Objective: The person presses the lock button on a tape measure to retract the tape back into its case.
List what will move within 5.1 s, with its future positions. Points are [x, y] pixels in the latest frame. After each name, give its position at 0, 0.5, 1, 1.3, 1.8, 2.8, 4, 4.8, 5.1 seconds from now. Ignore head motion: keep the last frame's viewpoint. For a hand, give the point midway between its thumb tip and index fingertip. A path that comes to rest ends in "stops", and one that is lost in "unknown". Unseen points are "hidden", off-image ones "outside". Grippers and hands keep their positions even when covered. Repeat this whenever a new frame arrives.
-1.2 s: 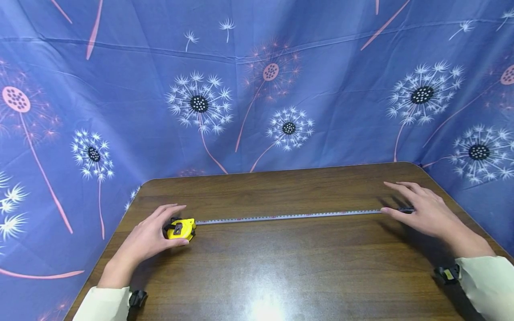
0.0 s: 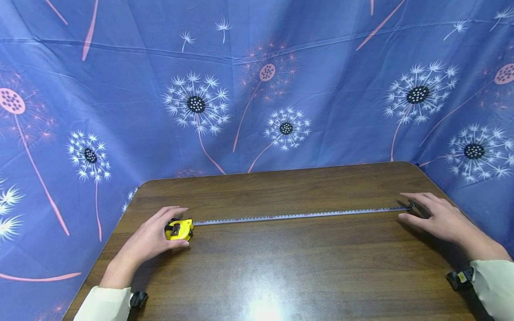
yellow tape measure: [180, 230] [180, 230] [180, 230] [180, 230] [180, 230] [180, 231] [177, 229] [172, 224] [171, 222]
right hand: [409, 207] [411, 209] [413, 209] [414, 210] [416, 209] [415, 207] [417, 206] [420, 200] [421, 197]

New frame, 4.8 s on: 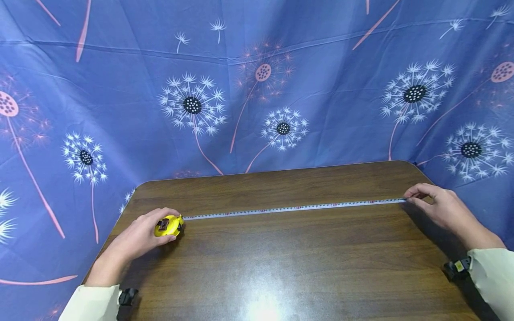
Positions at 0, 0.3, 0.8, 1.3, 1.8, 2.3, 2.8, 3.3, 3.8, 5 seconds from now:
yellow tape measure: [169, 226] [167, 224] [165, 219] stops
left hand: [180, 228] [179, 226] [177, 222] [174, 218] [173, 220] [175, 222] [174, 224] [174, 222] stops
right hand: [417, 199] [418, 196] [422, 190] [421, 189] [422, 190] [422, 190] [421, 190] [422, 189] [421, 189] [418, 190]

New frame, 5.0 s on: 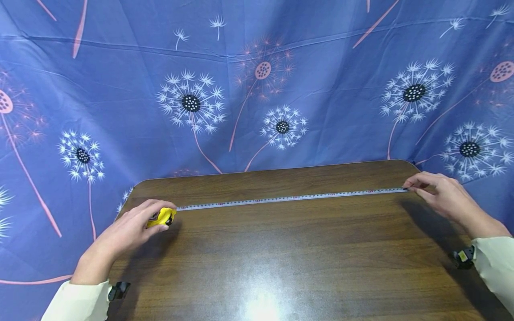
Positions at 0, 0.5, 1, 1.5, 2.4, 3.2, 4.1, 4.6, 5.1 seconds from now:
right hand: [418, 190] [417, 190] [418, 191] [416, 192] [408, 195] [399, 194] [392, 194] [388, 196] [385, 197]

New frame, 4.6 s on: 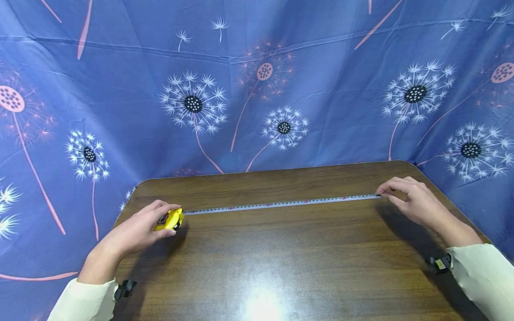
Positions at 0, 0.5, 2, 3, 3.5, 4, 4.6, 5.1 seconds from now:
left hand: [179, 221] [181, 221] [184, 222] [186, 223] [186, 225] [187, 226] stops
right hand: [389, 196] [386, 198] [379, 199] [375, 198] [374, 198] [371, 198] [370, 199] [367, 198]

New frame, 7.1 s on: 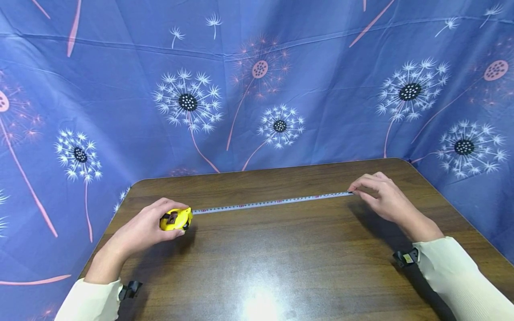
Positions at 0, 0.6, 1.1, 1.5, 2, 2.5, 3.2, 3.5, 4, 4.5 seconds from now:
yellow tape measure: [176, 219] [175, 218] [178, 219] [180, 220] [181, 221] [182, 222] [184, 222] stops
left hand: [189, 222] [187, 221] [190, 222] [191, 223] [194, 224] [195, 225] [197, 225] stops
right hand: [360, 193] [359, 195] [357, 199] [354, 201] [351, 202] [349, 202] [343, 200] [340, 200] [336, 201] [334, 202]

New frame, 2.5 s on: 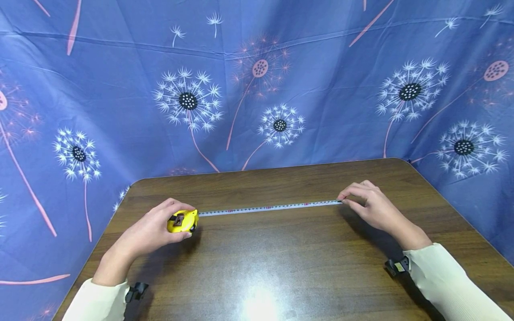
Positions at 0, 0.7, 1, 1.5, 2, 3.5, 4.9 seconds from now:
yellow tape measure: [182, 221] [184, 221] [185, 222] [185, 221] [187, 220] [197, 218] [203, 215]
left hand: [195, 224] [197, 225] [197, 224] [198, 223] [199, 222] [209, 221] [215, 219]
right hand: [349, 202] [344, 200] [340, 200] [336, 200] [334, 202] [326, 205] [321, 202]

